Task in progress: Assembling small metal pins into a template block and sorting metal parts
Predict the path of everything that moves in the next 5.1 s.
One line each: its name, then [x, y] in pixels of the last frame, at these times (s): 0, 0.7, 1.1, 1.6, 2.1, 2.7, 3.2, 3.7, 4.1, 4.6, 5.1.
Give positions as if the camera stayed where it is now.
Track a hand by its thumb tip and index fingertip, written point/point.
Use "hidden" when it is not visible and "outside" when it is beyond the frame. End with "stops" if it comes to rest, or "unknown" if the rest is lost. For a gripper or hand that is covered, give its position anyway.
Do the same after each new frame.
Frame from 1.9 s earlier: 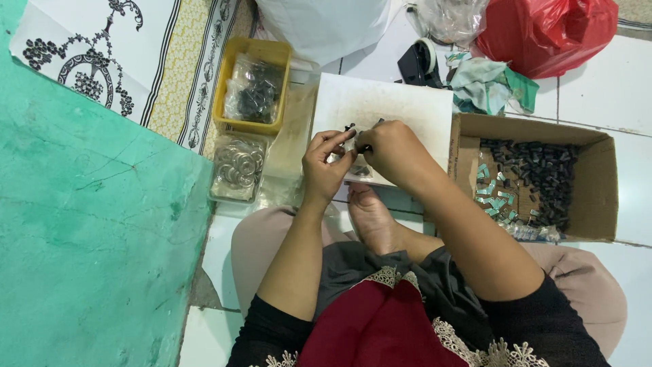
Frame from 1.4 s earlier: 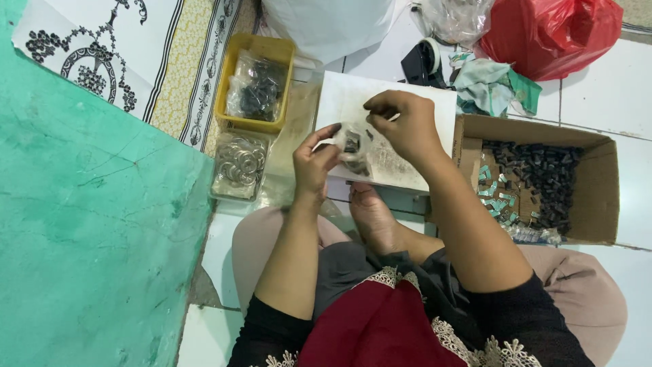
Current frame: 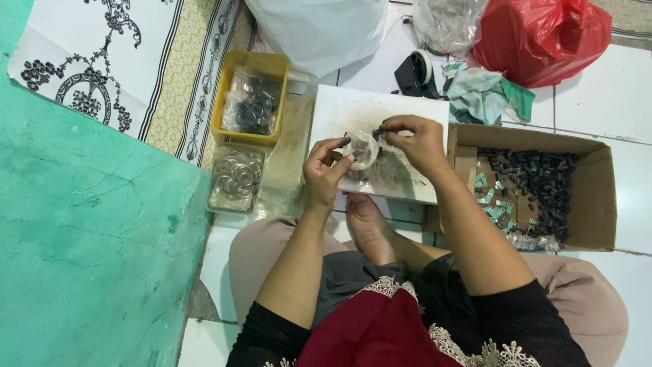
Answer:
small clear plastic bag of black parts: [359, 155] [349, 163] [323, 152] [346, 146] [347, 153] [348, 147] [359, 149] [361, 150] [355, 164] [357, 152] [362, 156]
left hand: [353, 156]/[345, 139] [338, 157]/[335, 137] [312, 157]/[306, 135] [340, 150]/[330, 136] [345, 148]/[333, 132] [341, 150]/[330, 133] [352, 153]/[342, 136] [352, 154]/[343, 136] [353, 154]/[344, 135] [348, 151]/[336, 131] [348, 152]/[334, 135]
right hand: [385, 135]/[385, 126] [350, 154]/[338, 143] [348, 145]/[342, 125] [358, 151]/[359, 145] [352, 139]/[346, 124] [371, 165]/[365, 150] [380, 155]/[374, 145] [384, 123]/[385, 108] [359, 153]/[351, 143] [377, 154]/[376, 139] [362, 144]/[376, 116]

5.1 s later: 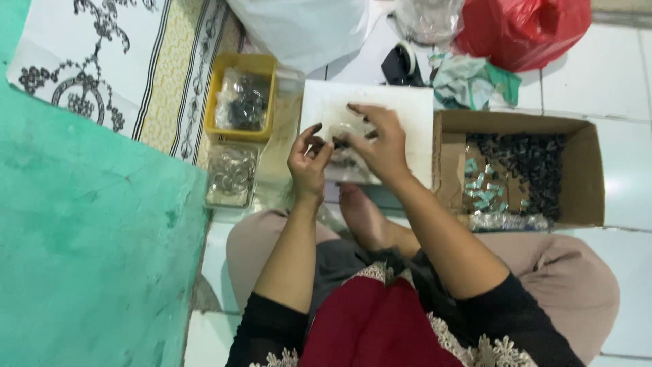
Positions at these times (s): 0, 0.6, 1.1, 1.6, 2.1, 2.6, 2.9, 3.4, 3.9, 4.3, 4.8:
small clear plastic bag of black parts: [346, 146] [382, 151] [412, 155] [422, 145] [423, 133] [402, 141] [386, 153] [386, 152] [388, 152] [397, 158] [399, 162]
left hand: [332, 143]/[319, 127] [373, 142]/[366, 133] [405, 136]/[415, 135] [410, 122]/[404, 124] [421, 115]/[418, 101] [398, 140]/[393, 139] [379, 125]/[374, 122] [363, 120]/[373, 115] [373, 129]/[366, 115] [378, 152]/[394, 133] [389, 165]/[389, 144]
right hand: [343, 133]/[355, 106] [408, 124]/[405, 109] [451, 113]/[434, 120] [449, 120]/[455, 114] [436, 126]/[437, 109] [411, 119]/[410, 108] [394, 116]/[395, 109] [406, 100]/[398, 96] [389, 130]/[394, 111] [418, 152]/[398, 132] [419, 160]/[398, 147]

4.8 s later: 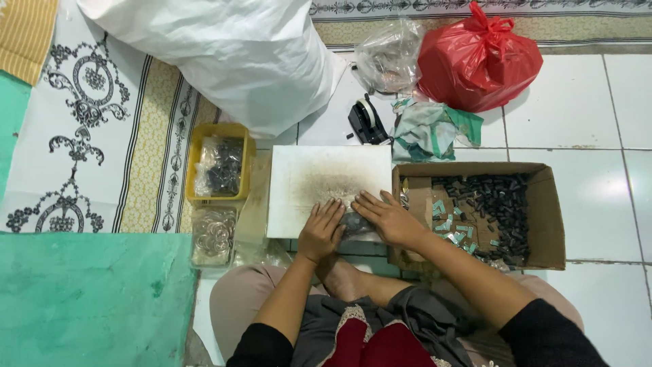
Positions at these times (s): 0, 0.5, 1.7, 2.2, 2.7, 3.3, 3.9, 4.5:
small clear plastic bag of black parts: [356, 221] [354, 217] [355, 221] [355, 221] [353, 222] [348, 220] [349, 215] [341, 213]
left hand: [346, 225]/[345, 206] [347, 228]/[348, 209] [347, 229]/[349, 210] [349, 234]/[348, 208] [350, 236]/[343, 214] [352, 235]/[343, 217] [332, 202]/[323, 181] [326, 194]/[334, 183]
right hand: [375, 218]/[354, 207] [390, 131]/[388, 129] [393, 147]/[401, 150] [403, 135]/[406, 136] [350, 205]/[350, 205] [350, 210]/[356, 204] [357, 210]/[373, 194] [358, 211]/[362, 191]

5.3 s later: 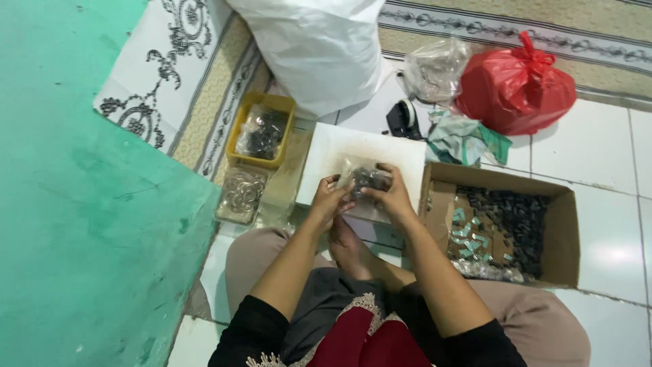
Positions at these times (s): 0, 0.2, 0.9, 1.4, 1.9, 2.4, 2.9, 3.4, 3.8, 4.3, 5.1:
small clear plastic bag of black parts: [362, 181] [332, 181] [265, 131] stops
small black plastic part: hidden hidden hidden hidden hidden hidden hidden [461, 233] [420, 237] [379, 226] [356, 205]
left hand: [351, 181]/[336, 178] [326, 178]/[313, 172] [244, 125]/[221, 128] [342, 171]/[342, 154] [462, 227]/[467, 218] [466, 230]/[474, 226] [466, 224]/[474, 224] [450, 237]/[454, 234] [418, 240]/[417, 235] [374, 229]/[371, 221] [356, 209]/[355, 204]
right hand: [363, 187]/[379, 167] [340, 182]/[350, 160] [281, 121]/[298, 105] [359, 215]/[352, 204] [519, 241]/[521, 235] [488, 233]/[483, 228] [477, 229]/[478, 224] [459, 234]/[456, 231] [421, 235]/[425, 233] [382, 221]/[385, 223] [359, 203]/[359, 203]

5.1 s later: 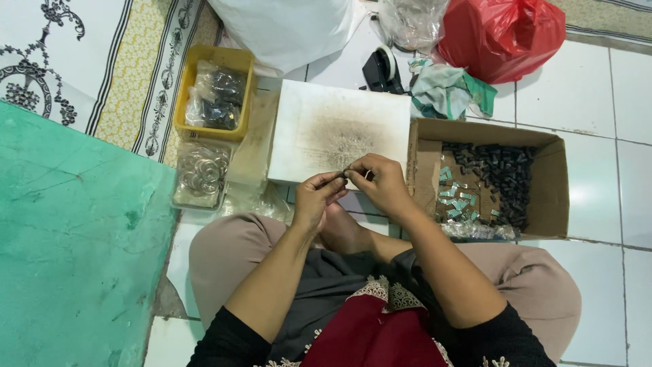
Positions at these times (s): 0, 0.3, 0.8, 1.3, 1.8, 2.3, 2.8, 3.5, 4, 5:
small black plastic part: [344, 174] [335, 167] [302, 145] [301, 155] stops
small black plastic part: hidden hidden hidden hidden hidden hidden hidden hidden [374, 187] [337, 188]
left hand: [343, 179]/[341, 173] [336, 171]/[334, 166] [299, 150]/[299, 142] [287, 148]/[283, 134] [292, 147]/[287, 131] [406, 184]/[414, 175] [452, 175]/[449, 172] [466, 177]/[465, 167] [370, 184]/[363, 178] [330, 182]/[334, 181]
right hand: [349, 172]/[349, 172] [338, 167]/[337, 163] [304, 148]/[307, 141] [298, 159]/[303, 151] [319, 172]/[322, 150] [489, 180]/[489, 172] [464, 174]/[461, 170] [467, 170]/[469, 167] [438, 180]/[439, 174] [346, 189]/[348, 186]

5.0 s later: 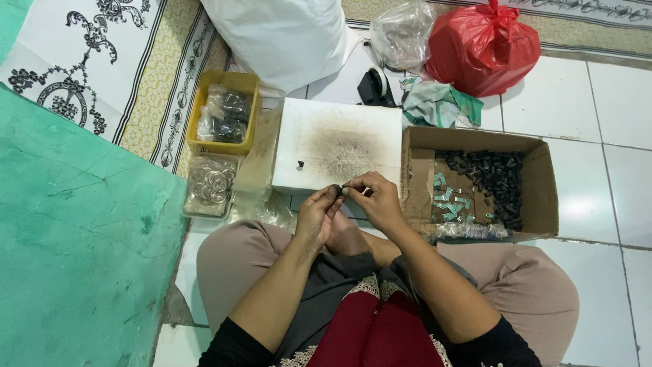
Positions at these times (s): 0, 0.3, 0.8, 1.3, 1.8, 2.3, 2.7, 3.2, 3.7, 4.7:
small black plastic part: [337, 191] [334, 187] [320, 166] [307, 161] [304, 161] [295, 154] [296, 151] [302, 159] stops
left hand: [331, 188]/[335, 187] [329, 186]/[331, 185] [314, 166]/[316, 163] [300, 160]/[303, 158] [299, 161]/[302, 160] [287, 155]/[291, 154] [290, 154]/[288, 149] [284, 154]/[283, 145] [288, 155]/[287, 145] [460, 197]/[465, 191]
right hand: [345, 190]/[347, 187] [341, 187]/[344, 183] [322, 169]/[324, 160] [309, 154]/[309, 153] [303, 156]/[305, 156] [299, 149]/[298, 148] [300, 149]/[301, 144] [308, 159]/[306, 155] [320, 154]/[311, 150] [487, 183]/[484, 176]

